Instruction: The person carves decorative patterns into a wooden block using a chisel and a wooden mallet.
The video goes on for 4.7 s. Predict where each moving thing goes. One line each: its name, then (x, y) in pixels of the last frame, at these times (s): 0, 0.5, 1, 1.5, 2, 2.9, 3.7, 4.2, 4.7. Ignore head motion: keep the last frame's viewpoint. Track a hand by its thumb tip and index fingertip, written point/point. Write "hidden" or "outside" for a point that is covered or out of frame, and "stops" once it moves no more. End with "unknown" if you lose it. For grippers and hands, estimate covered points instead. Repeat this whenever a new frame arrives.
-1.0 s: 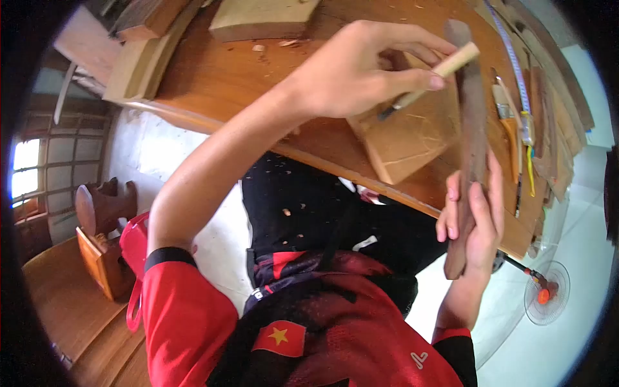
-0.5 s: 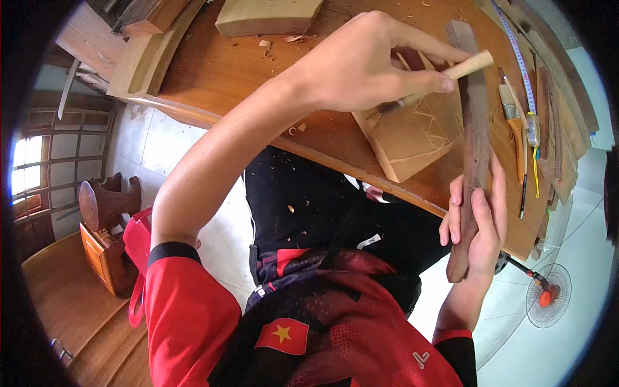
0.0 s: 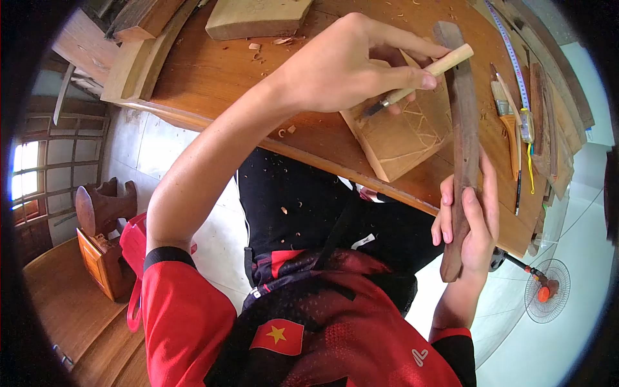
chisel with pale wooden handle: (420, 79) (425, 85) (429, 93) (425, 92) (428, 94) (430, 98) (325, 100) (415, 69) (417, 88)
long dark wooden mallet stick: (465, 150) (476, 149) (503, 157) (491, 157) (521, 165) (481, 171) (476, 170) (473, 170) (495, 165)
left hand: (428, 83)/(440, 59) (429, 91)/(444, 62) (437, 104)/(451, 77) (438, 100)/(448, 77) (429, 105)/(438, 84) (422, 103)/(434, 89) (312, 107)/(326, 92) (428, 82)/(449, 71) (428, 94)/(450, 73)
right hand: (473, 185)/(472, 143) (482, 186)/(482, 145) (503, 192)/(506, 155) (493, 198)/(495, 159) (513, 188)/(513, 154) (485, 203)/(488, 168) (473, 201)/(483, 162) (471, 202)/(481, 162) (495, 209)/(502, 166)

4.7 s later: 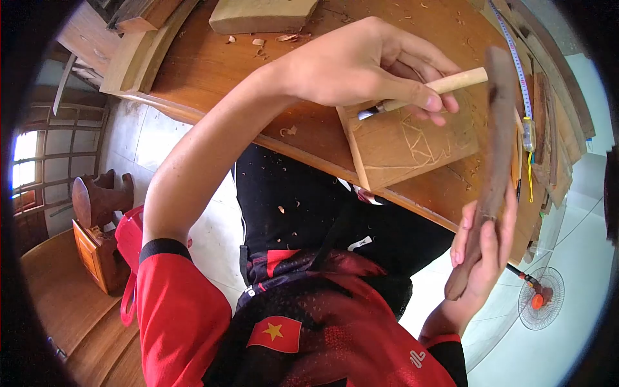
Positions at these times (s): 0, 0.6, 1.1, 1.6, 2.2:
long dark wooden mallet stick: (497, 174) (523, 185) (527, 192) (511, 191) (508, 200)
left hand: (436, 100)/(457, 79) (431, 112)/(443, 96) (428, 119)/(442, 91) (426, 119)/(438, 92) (432, 116)/(444, 97)
right hand: (495, 218)/(503, 175) (520, 213)/(523, 177) (522, 212)/(521, 176) (508, 212)/(504, 182) (512, 219)/(514, 187)

